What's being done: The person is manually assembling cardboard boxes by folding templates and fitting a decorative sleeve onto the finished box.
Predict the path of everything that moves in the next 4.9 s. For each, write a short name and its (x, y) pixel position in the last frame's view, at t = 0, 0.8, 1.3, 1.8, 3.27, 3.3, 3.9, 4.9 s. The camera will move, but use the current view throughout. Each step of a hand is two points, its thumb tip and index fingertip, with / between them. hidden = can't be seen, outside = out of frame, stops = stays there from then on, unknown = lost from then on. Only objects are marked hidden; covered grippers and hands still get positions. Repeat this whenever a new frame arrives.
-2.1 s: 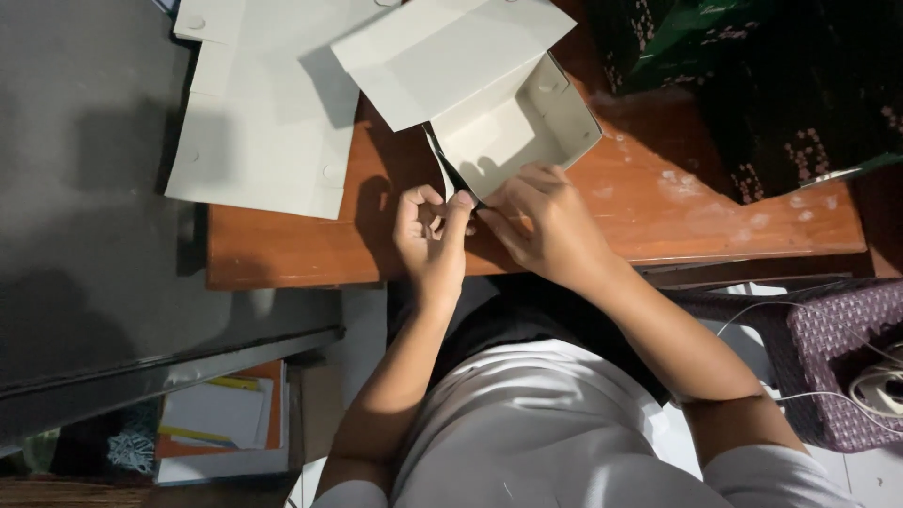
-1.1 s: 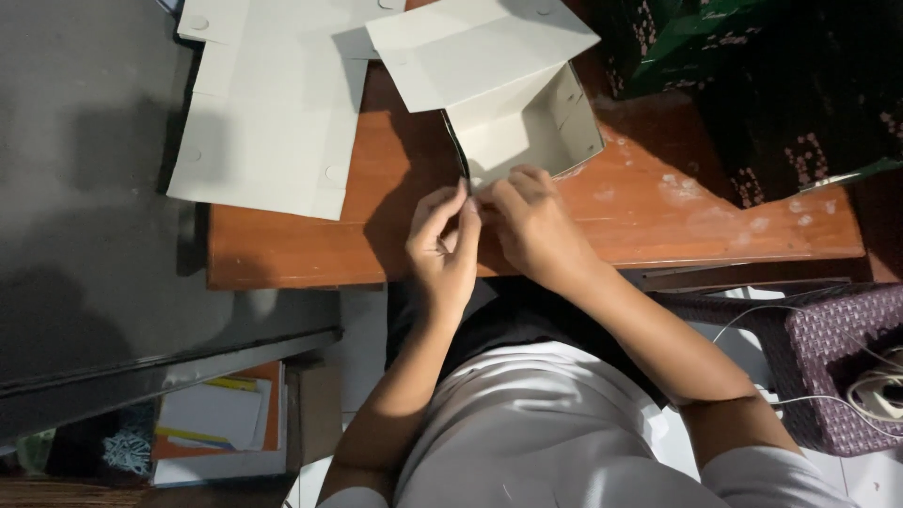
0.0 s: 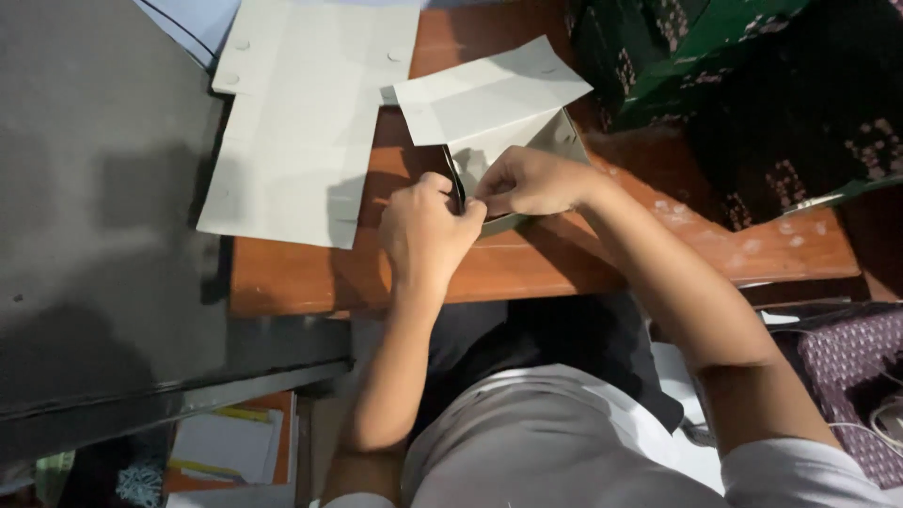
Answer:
green printed cardboard box: (501, 138) (524, 145) (519, 154) (514, 150) (517, 163) (517, 161) (513, 158) (537, 203)
left hand: (471, 206)/(447, 201) (461, 208)/(456, 204) (465, 217)/(454, 208) (459, 216)/(450, 207) (474, 136)/(466, 164) (472, 131)/(467, 159) (438, 152)/(441, 188) (639, 120)/(709, 71)
right hand: (483, 210)/(486, 221) (477, 214)/(475, 211) (585, 208)/(592, 169) (584, 207)/(591, 164) (569, 130)/(566, 146) (572, 122)/(564, 139) (594, 138)/(584, 127) (625, 147)/(612, 118)

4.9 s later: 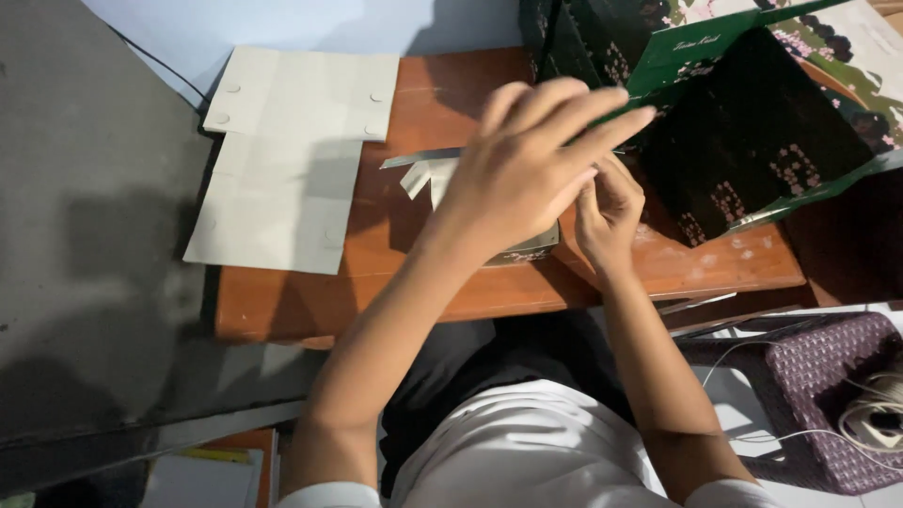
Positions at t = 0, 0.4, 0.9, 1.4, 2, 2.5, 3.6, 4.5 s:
green printed cardboard box: (511, 226) (516, 222) (469, 178) (466, 177) (466, 176) (463, 178) (461, 193) (462, 193)
left hand: (593, 151)/(644, 110) (579, 131)/(570, 151) (558, 174)/(565, 170) (549, 185)/(545, 181) (549, 189)/(545, 188) (551, 191)/(547, 192) (549, 200)/(546, 200) (545, 200)/(552, 186)
right hand: (584, 174)/(572, 151) (581, 161)/(570, 150) (581, 160)/(573, 159) (560, 171)/(562, 173) (554, 184)/(557, 181) (552, 187)/(557, 184) (549, 198)/(554, 195) (544, 195)/(554, 194)

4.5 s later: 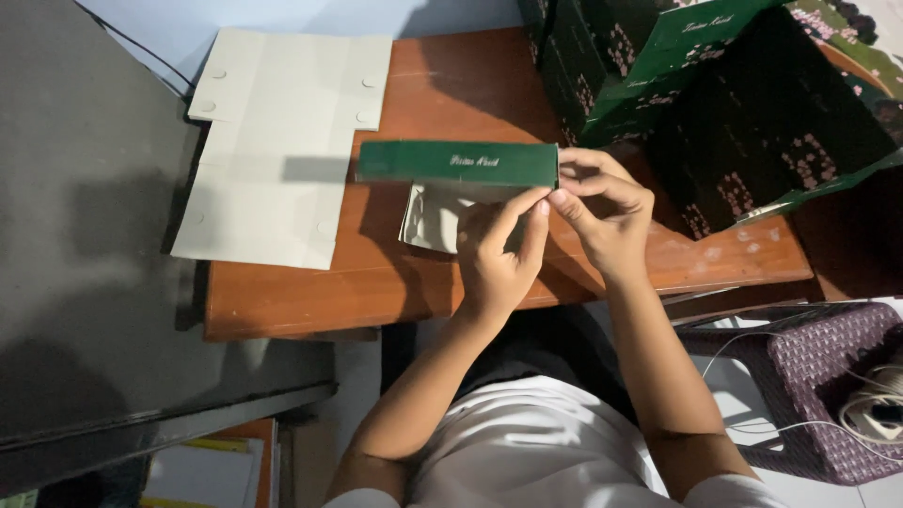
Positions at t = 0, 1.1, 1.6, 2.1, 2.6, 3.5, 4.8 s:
green printed cardboard box: (459, 190) (482, 199) (489, 192) (490, 188) (500, 174) (515, 184) (510, 170)
left hand: (547, 199)/(553, 184) (415, 164)/(356, 147) (409, 148)/(405, 130) (404, 154)/(428, 160) (415, 164)/(423, 169) (445, 191)/(441, 194) (458, 198)/(455, 219)
right hand: (545, 192)/(555, 191) (563, 176)/(584, 151) (570, 157)/(584, 140) (574, 191)/(598, 194) (435, 238)/(434, 197) (461, 205)/(471, 208) (479, 204)/(481, 217)

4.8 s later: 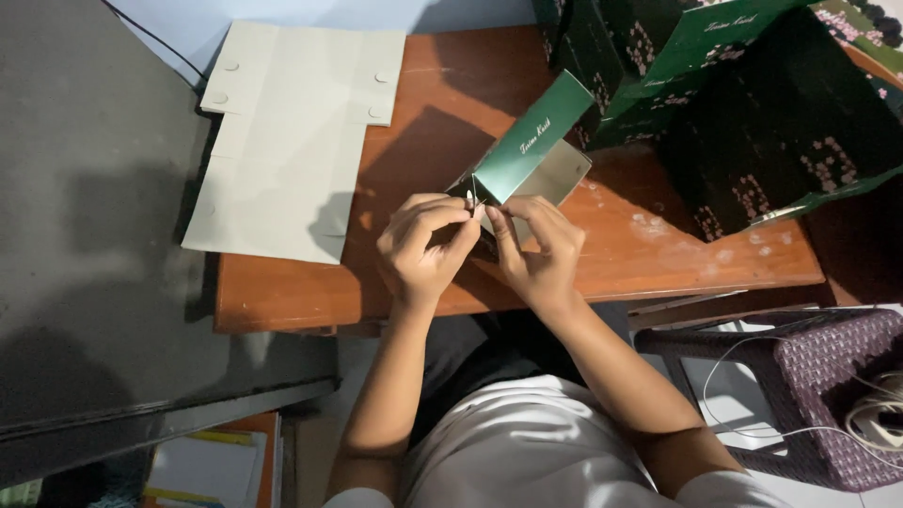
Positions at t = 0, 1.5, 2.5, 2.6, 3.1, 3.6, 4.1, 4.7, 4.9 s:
green printed cardboard box: (525, 169) (538, 171) (505, 180) (500, 161) (489, 163) (489, 170) (492, 166) (494, 172) (501, 174)
left hand: (472, 197)/(469, 218) (481, 192)/(485, 200) (440, 122)/(428, 108) (434, 97)/(422, 71) (412, 101)/(415, 81) (411, 102)/(414, 101) (426, 98)/(420, 101) (417, 110)/(422, 116) (419, 113)/(416, 133)
right hand: (492, 203)/(494, 216) (493, 195)/(495, 198) (558, 147)/(553, 98) (555, 127)/(550, 95) (523, 153)/(533, 133) (540, 154)/(532, 131) (543, 147)/(536, 136) (550, 151)/(545, 145) (561, 147)/(551, 139)

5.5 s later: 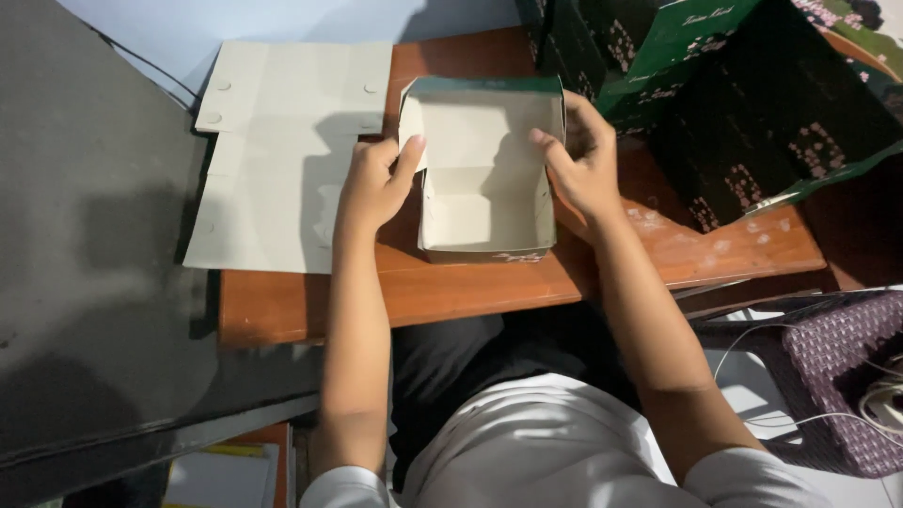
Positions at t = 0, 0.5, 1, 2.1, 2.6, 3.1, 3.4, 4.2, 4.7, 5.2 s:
green printed cardboard box: (484, 174) (486, 184) (490, 218) (507, 210) (504, 211) (504, 208) (517, 223) hidden hidden hidden
left hand: (422, 138)/(390, 185) (419, 165)/(413, 163) (403, 210)/(431, 181) (450, 260)/(448, 183) (456, 289)/(453, 190) (473, 261)/(469, 209) (460, 246)/(470, 193) (478, 261)/(477, 218) (379, 276)/(370, 222) (316, 288)/(324, 233)
right hand: (534, 127)/(538, 94) (541, 167)/(538, 151) (566, 212)/(535, 179) (549, 234)/(540, 181) (545, 239)/(536, 190) (559, 235)/(534, 193) (539, 291)/(550, 229) unknown

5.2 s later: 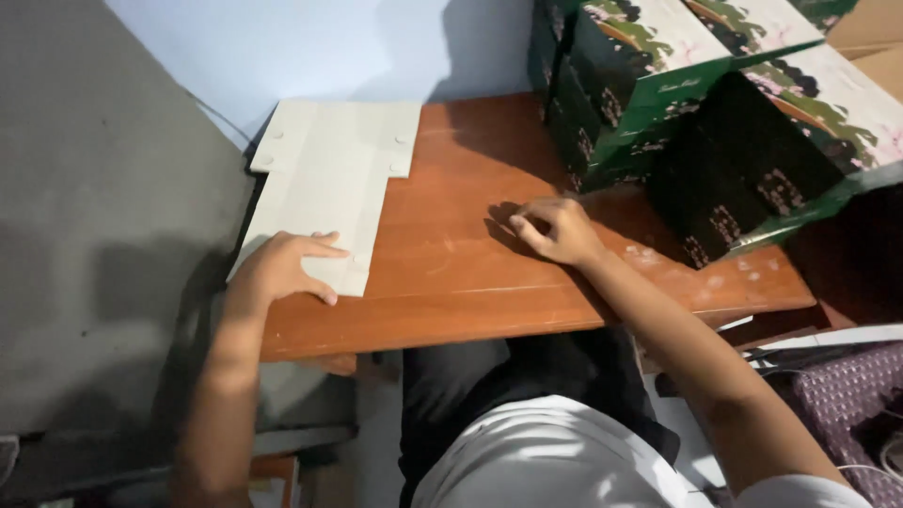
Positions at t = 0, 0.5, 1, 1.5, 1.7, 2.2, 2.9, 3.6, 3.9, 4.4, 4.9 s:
flat cardboard box template: (325, 190) (324, 182) (334, 115) (468, 270) (473, 270) (480, 258) (481, 265) (484, 267) (480, 262) stops
left hand: (334, 306)/(345, 258) (310, 215)/(315, 221) (365, 173)/(368, 190) (509, 312)/(533, 286) (461, 210)/(447, 163) (470, 201)/(450, 159) (485, 213)/(467, 166) (458, 194)/(451, 160) (441, 198)/(367, 165) (459, 206)/(440, 174) (445, 207)/(421, 167)
right hand: (512, 227)/(517, 224) (505, 226)/(509, 227) (522, 200)/(515, 221) (520, 201)/(530, 159) (515, 205)/(528, 174) (497, 174)/(513, 115) (468, 175)/(473, 132) (474, 196)/(478, 130) (494, 150)/(515, 130) (462, 177)/(441, 146) (455, 186)/(450, 142)

